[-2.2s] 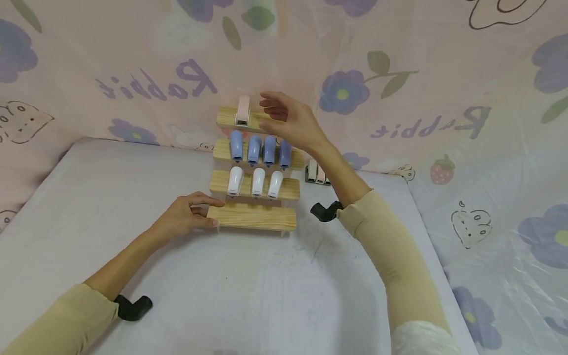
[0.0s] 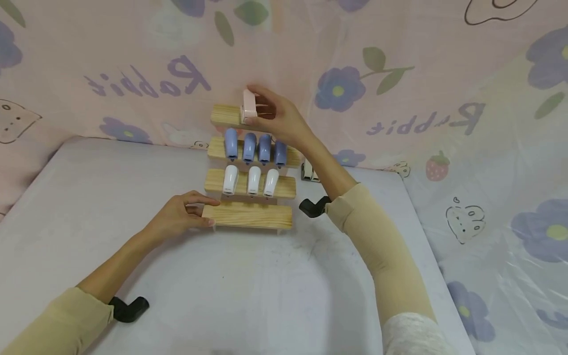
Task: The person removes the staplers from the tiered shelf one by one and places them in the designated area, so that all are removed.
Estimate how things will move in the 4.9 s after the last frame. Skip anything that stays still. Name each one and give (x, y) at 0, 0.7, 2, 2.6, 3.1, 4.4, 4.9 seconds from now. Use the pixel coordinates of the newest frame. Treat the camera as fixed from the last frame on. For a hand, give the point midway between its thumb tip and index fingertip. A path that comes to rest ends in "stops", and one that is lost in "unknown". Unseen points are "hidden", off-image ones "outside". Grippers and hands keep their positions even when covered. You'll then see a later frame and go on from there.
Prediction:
pink stapler: (249, 106) (275, 112) (317, 130) (333, 147) (338, 160) (336, 171) (336, 172)
right hand: (250, 101) (275, 107) (318, 127) (334, 145) (339, 157) (338, 171) (338, 171)

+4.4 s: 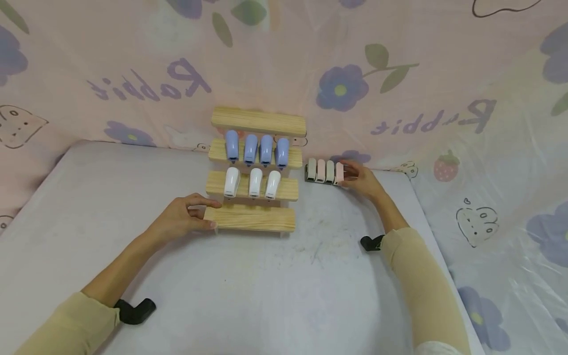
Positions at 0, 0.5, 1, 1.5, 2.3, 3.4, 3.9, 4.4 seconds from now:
right hand: (342, 172) (342, 172) (342, 171) (346, 162) (331, 153) (296, 151) (285, 151) (284, 152)

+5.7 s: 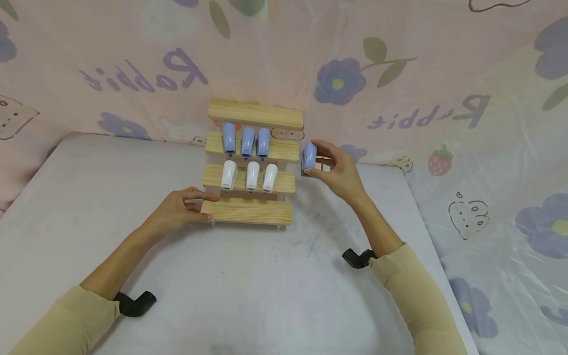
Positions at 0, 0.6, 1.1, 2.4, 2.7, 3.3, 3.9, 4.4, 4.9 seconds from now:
blue stapler: (309, 157) (315, 168) (314, 177) (308, 185) stops
right hand: (312, 156) (318, 168) (317, 176) (311, 184) (311, 184) (315, 176) (320, 161) (313, 152) (297, 145)

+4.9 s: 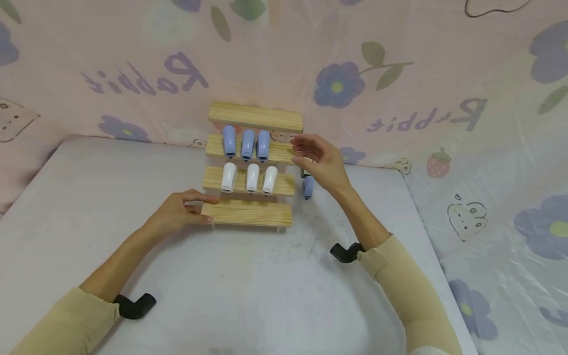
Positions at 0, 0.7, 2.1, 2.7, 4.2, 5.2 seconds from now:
blue stapler: (264, 145) (264, 145) (267, 145) (289, 150) (322, 170) (320, 182)
right hand: (296, 148) (278, 143) (269, 145) (293, 150) (326, 170) (325, 182)

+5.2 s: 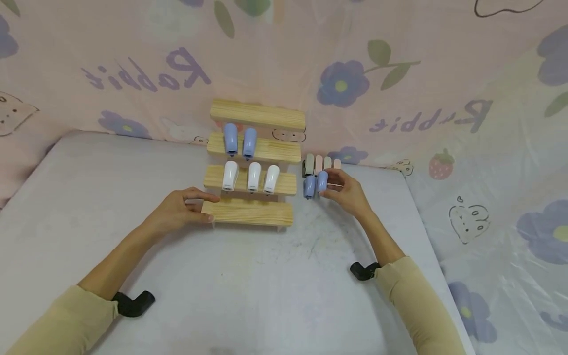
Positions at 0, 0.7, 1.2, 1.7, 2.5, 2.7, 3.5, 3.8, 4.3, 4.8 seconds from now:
right hand: (326, 182) (324, 187) (323, 187) (329, 180) (322, 164) (320, 162) (301, 150) (293, 148) (274, 145) (260, 140)

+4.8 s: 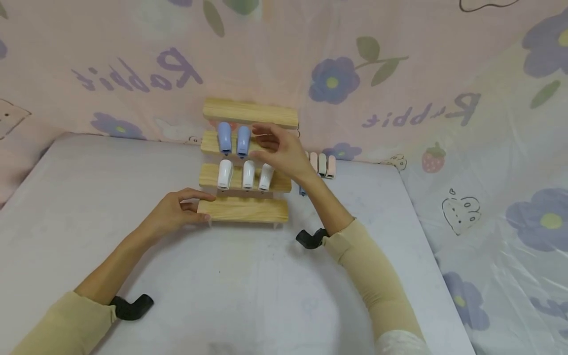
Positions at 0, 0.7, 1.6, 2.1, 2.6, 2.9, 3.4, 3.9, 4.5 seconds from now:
blue stapler: (243, 140) (243, 139) (260, 141) (276, 144) (291, 148) (297, 151) (308, 157) (320, 167) (328, 177)
right hand: (254, 138) (243, 138) (263, 141) (279, 144) (295, 146) (302, 150) (314, 157) (324, 167) (333, 176)

